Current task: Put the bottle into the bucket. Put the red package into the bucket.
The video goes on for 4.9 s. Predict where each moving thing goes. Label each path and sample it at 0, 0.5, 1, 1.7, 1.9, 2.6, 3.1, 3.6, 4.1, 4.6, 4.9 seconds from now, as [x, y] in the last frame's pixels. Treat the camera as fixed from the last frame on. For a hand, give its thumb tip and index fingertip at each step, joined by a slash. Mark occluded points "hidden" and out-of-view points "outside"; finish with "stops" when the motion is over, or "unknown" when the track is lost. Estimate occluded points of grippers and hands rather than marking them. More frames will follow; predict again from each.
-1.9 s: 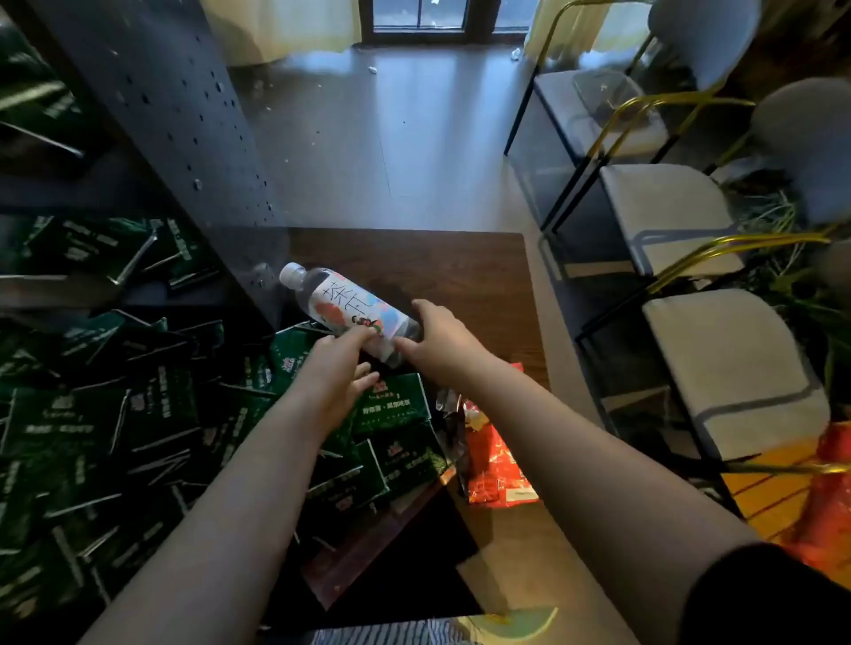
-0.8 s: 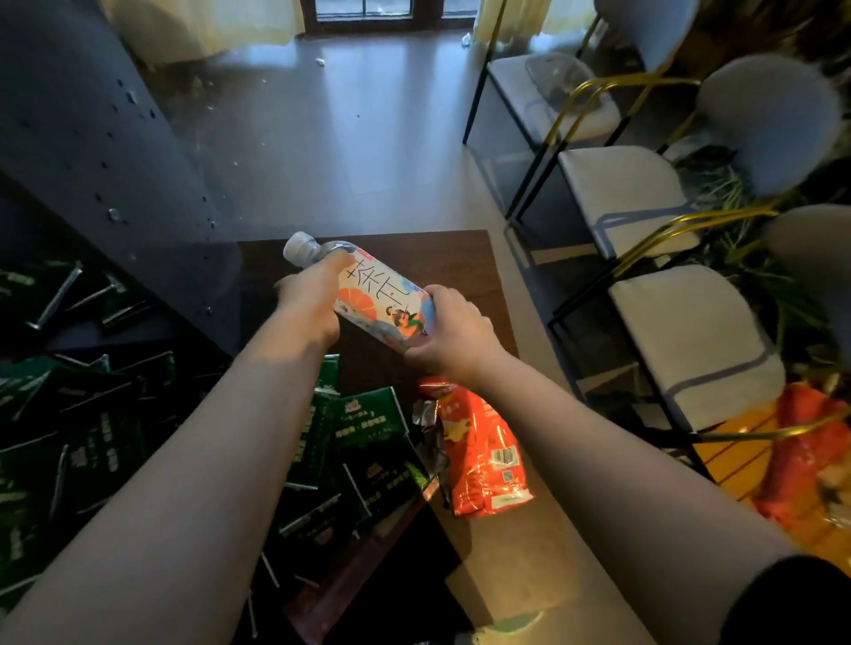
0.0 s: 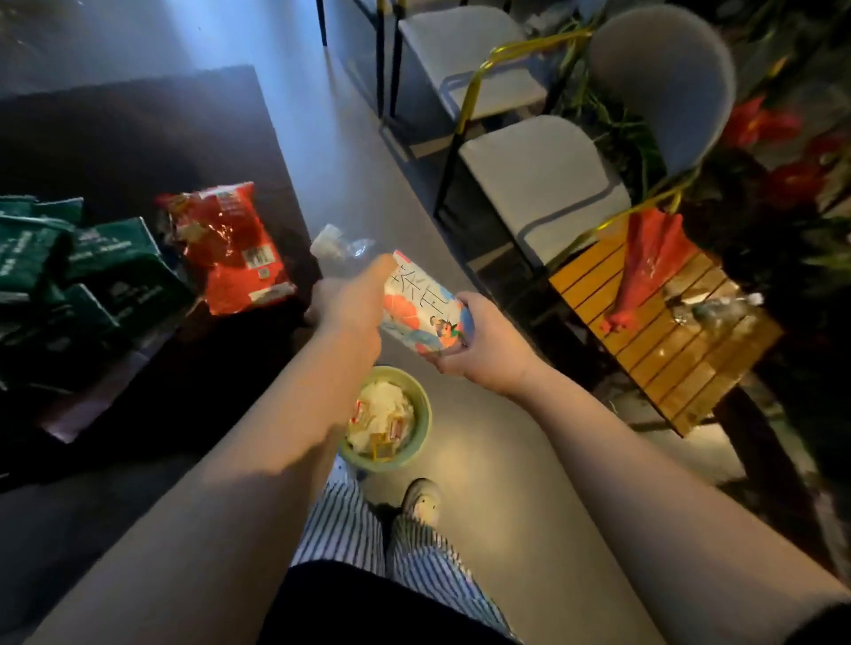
plastic bottle with colorful label: [403, 298] [405, 414] [381, 425] stops
red snack bag: [229, 247] [229, 247] [229, 247] [229, 247] [229, 247] [216, 244] [234, 245] [254, 254] [326, 262] [426, 307] [432, 379]
long pink wrapper: [117, 370] [117, 370] [117, 370] [117, 370] [117, 370] [117, 370] [146, 354] [175, 343] [221, 349] [349, 362] [389, 408]
left hand: [395, 245]/[357, 274] [413, 377]/[383, 392] [373, 395]/[362, 412] [411, 374]/[396, 382] [393, 329]/[394, 346] [111, 334]/[80, 359] [131, 403]/[112, 369] [135, 385]/[109, 378] [198, 389]/[197, 384] [333, 397]/[326, 396] [373, 428]/[371, 427]
right hand: [420, 360]/[438, 303] [410, 451]/[434, 421] [383, 437]/[409, 411] [402, 376]/[411, 339] [380, 337]/[404, 290] [194, 301]/[242, 250] [234, 279]/[270, 242] [256, 295]/[287, 271] [343, 293]/[349, 292] [434, 346]/[445, 338] [437, 409]/[439, 400]

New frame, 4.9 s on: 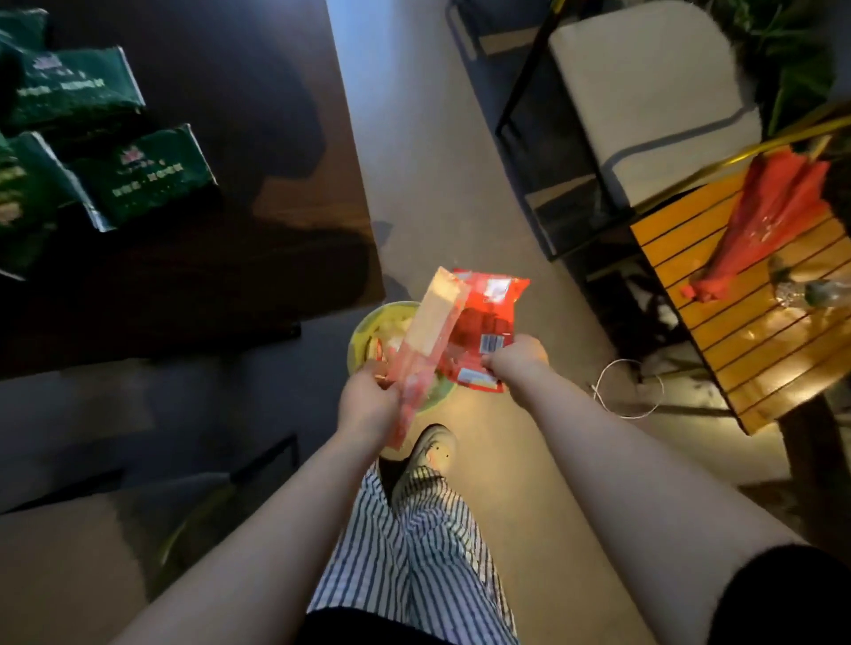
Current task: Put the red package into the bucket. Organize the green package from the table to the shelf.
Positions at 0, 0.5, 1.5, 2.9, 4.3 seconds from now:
red snack bag: [480, 327] [414, 355] [426, 338] [426, 338] hidden
long pink wrapper: [423, 354] [365, 371] [381, 344] [381, 344] hidden
left hand: [404, 376]/[400, 375] [361, 376]/[354, 376] [411, 344]/[402, 332] outside unknown
right hand: [482, 365]/[485, 354] [421, 362]/[440, 354] [453, 327]/[450, 333] outside unknown

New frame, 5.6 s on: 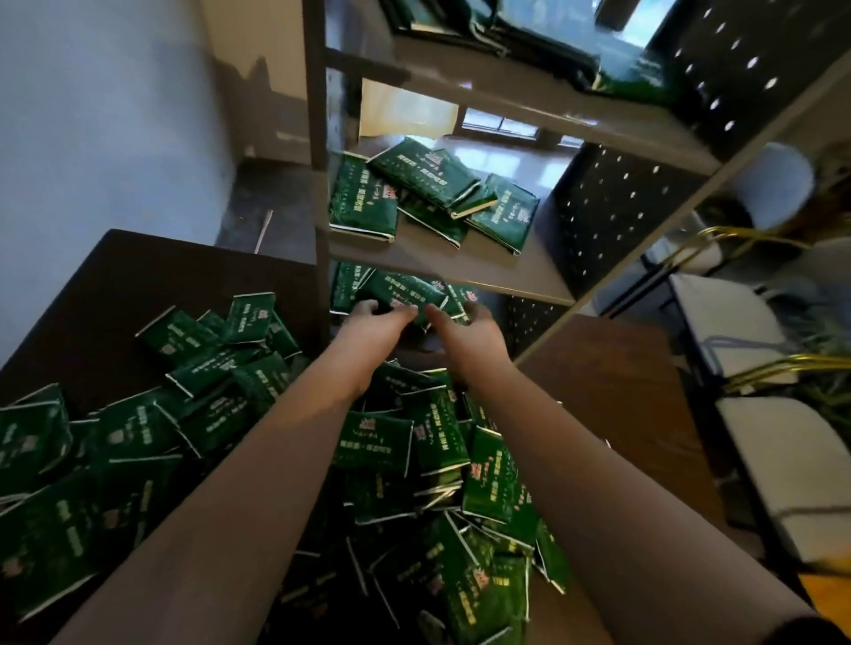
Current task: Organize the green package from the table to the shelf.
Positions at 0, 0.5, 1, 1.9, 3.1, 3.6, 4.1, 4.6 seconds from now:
bunch of green packets: [403, 293] [403, 293] [403, 293] [410, 288] [419, 293] [421, 313] [410, 329] [413, 356]
left hand: [414, 301]/[377, 301] [399, 289]/[367, 280] [411, 300]/[373, 284] [407, 308]/[376, 275] [414, 305]/[407, 300] [414, 323]/[408, 314] [409, 340]/[395, 305] [420, 353]/[411, 353]
right hand: [426, 303]/[464, 302] [424, 290]/[460, 297] [430, 305]/[464, 299] [436, 299]/[481, 285] [411, 297]/[428, 301] [410, 320]/[426, 315] [410, 340]/[419, 329] [436, 384]/[436, 352]

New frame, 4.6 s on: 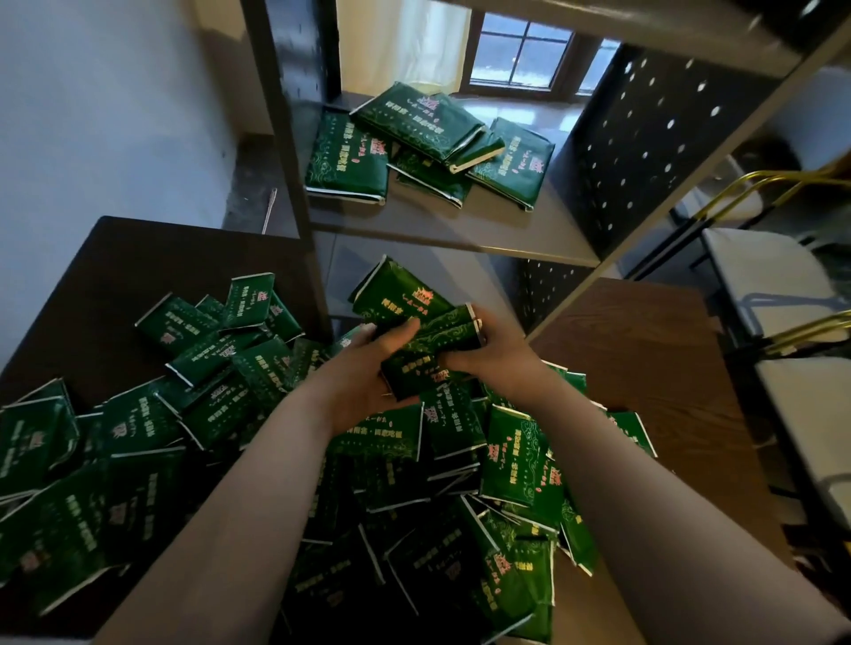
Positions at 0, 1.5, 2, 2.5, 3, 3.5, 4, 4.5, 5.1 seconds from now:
bunch of green packets: [419, 332] [433, 279] [438, 282] [430, 289] [431, 282] [437, 285] [426, 288] [419, 286] [414, 287]
left hand: [423, 329]/[415, 329] [440, 312]/[404, 250] [429, 311]/[407, 262] [434, 322]/[404, 263] [423, 313]/[400, 256] [412, 320]/[408, 257] [410, 316]/[367, 245] [391, 303]/[375, 280] [391, 294]/[384, 268]
right hand: [444, 362]/[442, 327] [432, 316]/[440, 277] [432, 306]/[461, 267] [470, 260]/[464, 272] [470, 261]/[464, 263] [467, 265]/[457, 265] [411, 314]/[446, 277] [436, 306]/[440, 290] [450, 300]/[444, 295]

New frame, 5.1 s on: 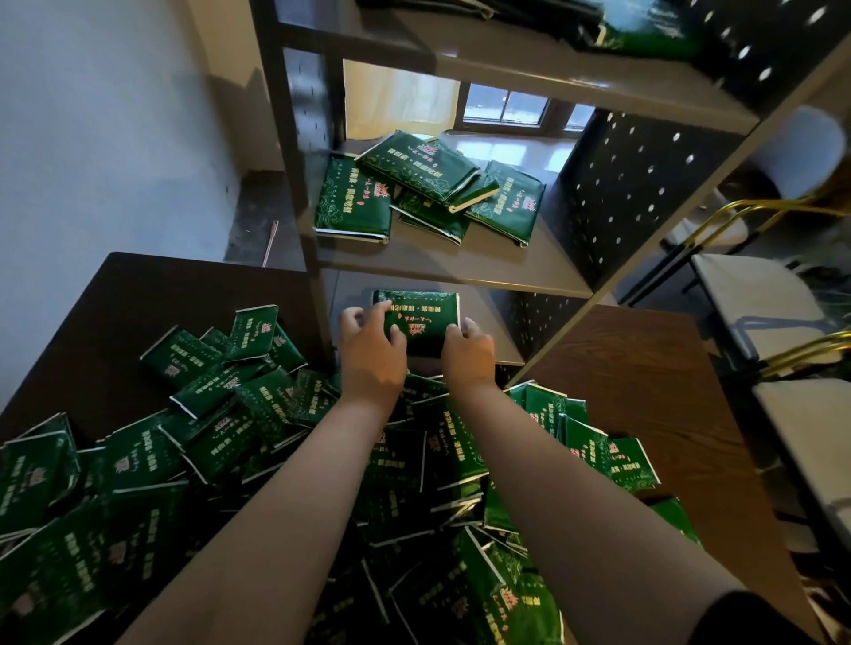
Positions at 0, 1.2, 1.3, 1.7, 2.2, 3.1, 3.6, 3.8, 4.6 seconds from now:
bunch of green packets: [416, 319] [388, 290] [384, 283] [376, 271] [394, 292] stops
left hand: [393, 326]/[386, 300] [377, 306]/[382, 288] [379, 297]/[373, 266] [384, 300]/[377, 250] [390, 348]/[382, 295] [432, 334]/[410, 293] [414, 195]/[385, 153] [419, 187]/[398, 137] [423, 187]/[383, 152]
right hand: [450, 330]/[444, 325] [423, 287]/[421, 273] [419, 279]/[416, 267] [408, 273]/[409, 253] [414, 317]/[423, 304] [458, 319]/[465, 296] [497, 199]/[532, 181] [463, 183]/[501, 158] [424, 193]/[481, 161]

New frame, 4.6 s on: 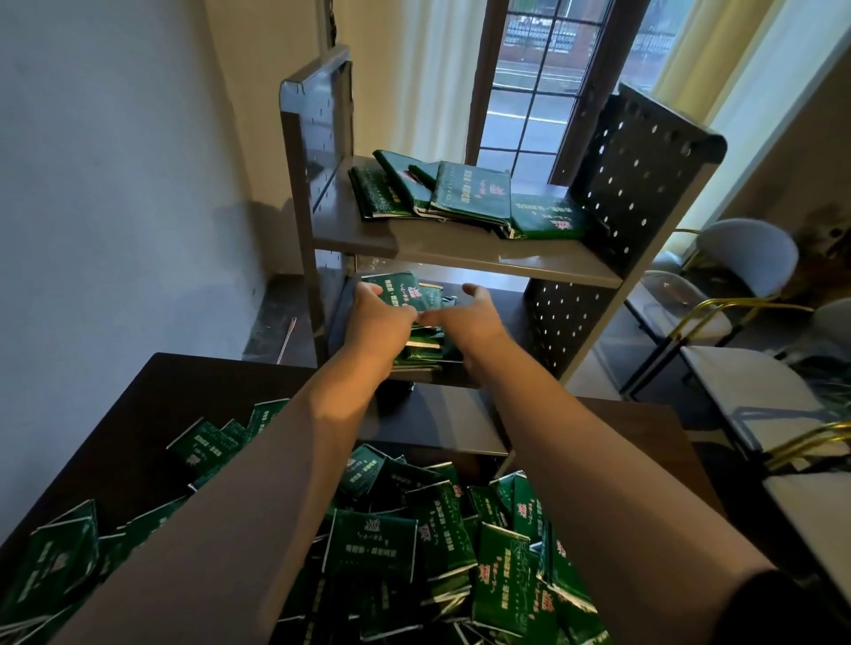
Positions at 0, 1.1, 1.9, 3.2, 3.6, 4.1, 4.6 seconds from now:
bunch of green packets: [415, 317] [421, 302] [438, 319] [420, 308] [405, 299] [384, 281] [384, 282]
left hand: [410, 312]/[381, 287] [427, 297]/[415, 295] [440, 347]/[399, 278] [389, 307]/[376, 284] [397, 321]/[387, 290] [394, 323]/[385, 280] [404, 326]/[394, 285]
right hand: [411, 317]/[456, 290] [421, 309]/[435, 306] [449, 351]/[456, 308] [450, 311]/[463, 300] [444, 313]/[440, 309] [411, 295]/[412, 287] [426, 302]/[433, 289]

